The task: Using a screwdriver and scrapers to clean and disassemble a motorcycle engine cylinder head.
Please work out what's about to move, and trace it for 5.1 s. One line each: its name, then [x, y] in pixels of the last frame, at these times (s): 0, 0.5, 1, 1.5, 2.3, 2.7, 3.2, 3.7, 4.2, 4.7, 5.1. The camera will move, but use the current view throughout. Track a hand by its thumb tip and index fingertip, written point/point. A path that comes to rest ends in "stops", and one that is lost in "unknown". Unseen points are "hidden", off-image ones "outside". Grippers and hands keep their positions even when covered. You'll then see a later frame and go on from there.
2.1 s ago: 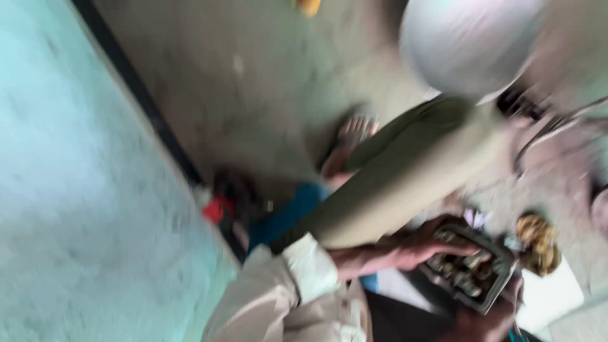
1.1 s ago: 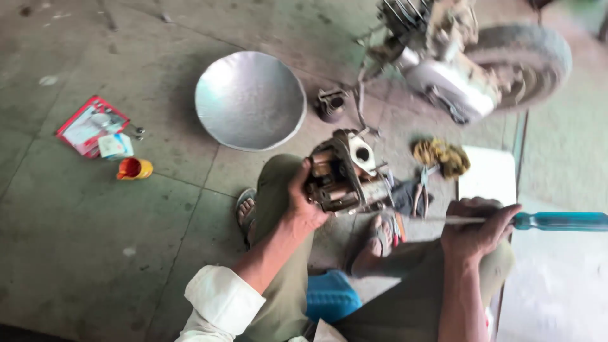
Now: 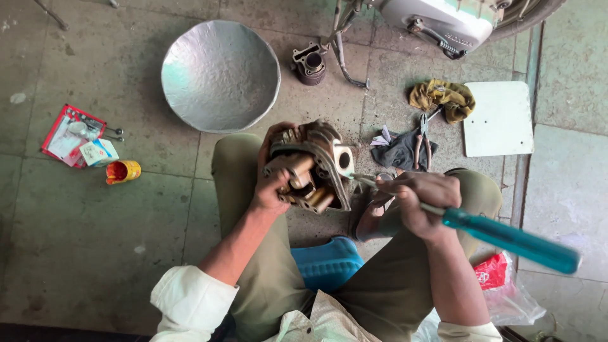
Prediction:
finned metal engine cylinder head: [310, 167] [303, 166] [312, 173] [301, 165] [297, 151] [303, 161] [310, 178] [337, 192] [364, 214] [337, 255] [334, 251]
long steel screwdriver shaft: [389, 190] [406, 197] [408, 194] [410, 191] [396, 158] [375, 142] [356, 146] [378, 147] [381, 166] [344, 183] hidden
teal screwdriver handle: [513, 241] [520, 259] [442, 246] [465, 249] [465, 196] [445, 196] [417, 198] [414, 228] [423, 237] [410, 232] [387, 217]
left hand: [281, 172]/[294, 125] [276, 167]/[290, 129] [293, 174]/[294, 135] [275, 158]/[283, 133] [263, 139]/[281, 129] [277, 151]/[281, 130] [316, 201]/[296, 141] [346, 229]/[311, 160] [385, 265]/[351, 184] [318, 239]/[343, 204] [311, 242]/[343, 237]
right hand: [397, 185]/[390, 189] [423, 184]/[402, 185] [393, 168]/[401, 184] [407, 163]/[395, 170] [395, 151]/[398, 155] [401, 151]/[387, 153] [376, 197]/[363, 149] [377, 234]/[380, 175] [399, 224]/[391, 192] [382, 247]/[360, 208] [349, 246]/[328, 212]

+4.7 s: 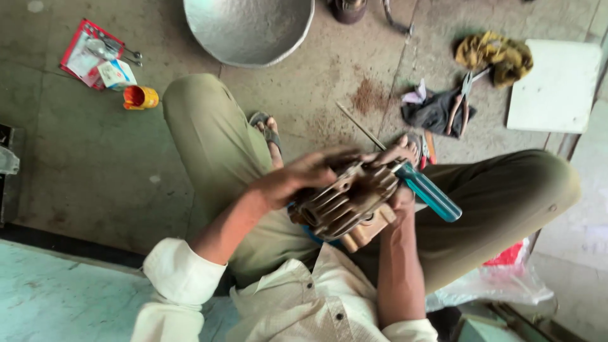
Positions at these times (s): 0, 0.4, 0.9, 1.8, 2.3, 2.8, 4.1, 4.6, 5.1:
finned metal engine cylinder head: [347, 204] [344, 200] [332, 172] [331, 171] [328, 169] [332, 172] [332, 170] [338, 174] [336, 170]
long steel screwdriver shaft: [366, 131] hidden hidden [347, 207] [343, 205] [345, 203] [347, 208] [363, 216] [353, 215]
teal screwdriver handle: [429, 192] [408, 169] [442, 234] [371, 263] [358, 265] [360, 262] hidden [379, 275] [381, 275]
left hand: [330, 178]/[361, 151] [320, 187]/[356, 188] [305, 159]/[330, 157] [313, 158]/[326, 151] [311, 159]/[317, 145] [316, 161]/[328, 152] [321, 160]/[324, 149] [316, 156]/[336, 158] [313, 154]/[335, 157]
right hand: [396, 203]/[379, 162] [360, 196]/[344, 158] [407, 238]/[417, 197] [363, 256]/[365, 231] [355, 255]/[356, 228] [356, 254]/[359, 228] [352, 254]/[356, 228] [367, 265]/[375, 238] [370, 270]/[379, 250]

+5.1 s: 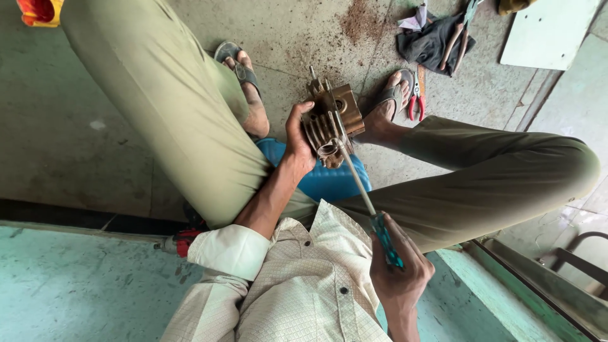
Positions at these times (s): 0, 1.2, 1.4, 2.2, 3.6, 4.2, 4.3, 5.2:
finned metal engine cylinder head: [333, 122] [333, 121] [330, 118] [334, 117] [332, 116] [331, 112] [330, 110] [324, 109]
long steel screwdriver shaft: [356, 179] [367, 156] [387, 150] [366, 183] [342, 182] [351, 180] [349, 181] [350, 194]
teal screwdriver handle: [388, 242] [386, 229] [380, 221] [386, 247] [362, 229] [371, 227] [369, 227] [364, 235]
left hand: [307, 102]/[331, 105] [322, 114]/[320, 93] [320, 114]/[315, 85] [325, 115]/[312, 83] [318, 118]/[314, 86] [333, 124]/[298, 75] [331, 123]/[297, 73] [328, 136]/[287, 70]
right hand: [374, 237]/[386, 216] [380, 219]/[391, 205] [386, 213]/[389, 196] [380, 241]/[388, 228] [358, 232]/[364, 216] [363, 225]/[368, 205] [364, 226]/[372, 205] [364, 228]/[357, 234]

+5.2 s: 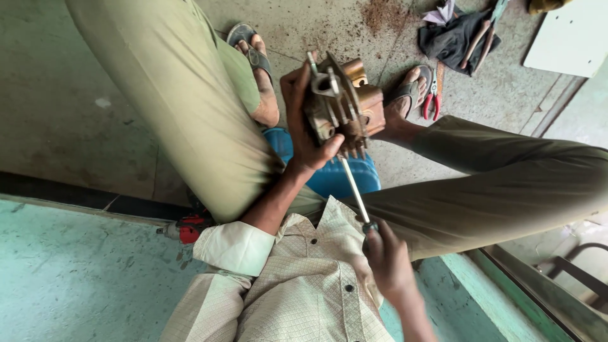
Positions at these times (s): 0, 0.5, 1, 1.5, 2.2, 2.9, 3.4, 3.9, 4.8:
finned metal engine cylinder head: [342, 106] [342, 113] [319, 99] [322, 100] [314, 98] [310, 104] [318, 103] [325, 100] [316, 104]
long steel screwdriver shaft: [354, 190] [357, 194] [350, 170] [367, 75] [367, 75] [387, 59] [395, 57] [346, 153] [349, 179]
teal screwdriver handle: [371, 237] [373, 252] [416, 283] [415, 174] [372, 80] stops
left hand: [344, 136]/[306, 61] [346, 135]/[306, 66] [310, 110]/[281, 60] [309, 107]/[280, 63] [295, 101]/[283, 75] [288, 99]/[297, 89] [288, 91]/[308, 88] [314, 98]/[309, 70] [329, 139]/[285, 64]
right hand: [371, 230]/[363, 235] [381, 237]/[361, 240] [425, 272]/[403, 264] [400, 170]/[403, 169] [365, 87]/[380, 75] [385, 71]/[377, 76] [392, 78]/[390, 77] [363, 182]/[358, 162] [362, 211]/[355, 193]

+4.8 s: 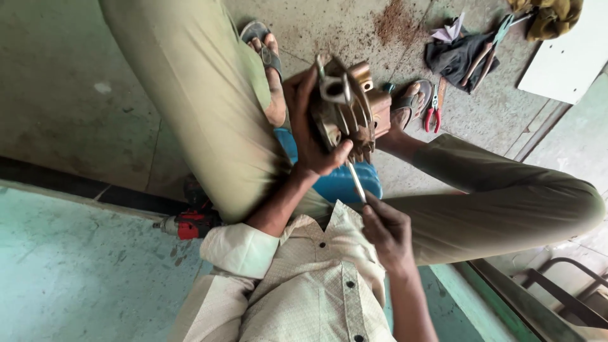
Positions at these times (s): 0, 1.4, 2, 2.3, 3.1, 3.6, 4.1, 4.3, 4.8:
finned metal engine cylinder head: [347, 109] [332, 105] [328, 124] [328, 124] [328, 124] [328, 124] [336, 110] [332, 114] [329, 117]
long steel screwdriver shaft: [356, 182] [445, 59] [463, 116] [573, 181] [567, 159] [524, 109] [506, 87] [485, 106] [470, 112]
teal screwdriver handle: [388, 88] [415, 83] [463, 175] [443, 185] [466, 190] [447, 174] [464, 134] [469, 150] [465, 145]
left hand: [350, 143]/[313, 67] [341, 127]/[333, 78] [421, 140]/[445, 105] [401, 150]/[421, 131] [417, 167]/[435, 146] [406, 153]/[411, 124] [356, 124]/[314, 84] [344, 137]/[325, 97] [341, 142]/[317, 95]
right hand: [366, 214]/[361, 197] [410, 76]/[421, 65] [440, 120]/[440, 114] [546, 156]/[513, 137] [527, 147]/[499, 145] [426, 125]/[401, 135] [475, 104]/[475, 109] [466, 126]/[469, 127] [435, 117]/[440, 118]

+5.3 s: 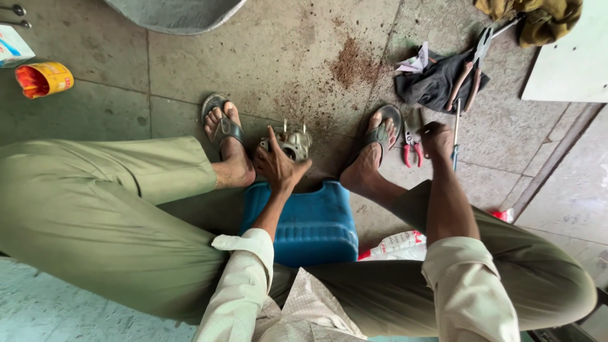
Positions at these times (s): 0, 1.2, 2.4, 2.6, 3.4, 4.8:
finned metal engine cylinder head: [289, 147] [275, 209] [284, 211] [289, 223] [280, 224] [285, 216]
flat rusty scraper blade: [418, 123] outside outside outside outside outside
left hand: [307, 160]/[267, 127] [274, 213]/[267, 167] [283, 214]/[274, 171] [292, 221]/[280, 175] [284, 222]/[273, 175] [279, 213]/[276, 169]
right hand: [421, 129]/[426, 128] [327, 313]/[327, 314] [318, 317]/[306, 289] [317, 298]/[309, 281] [309, 303]/[303, 291] [324, 300]/[324, 292]

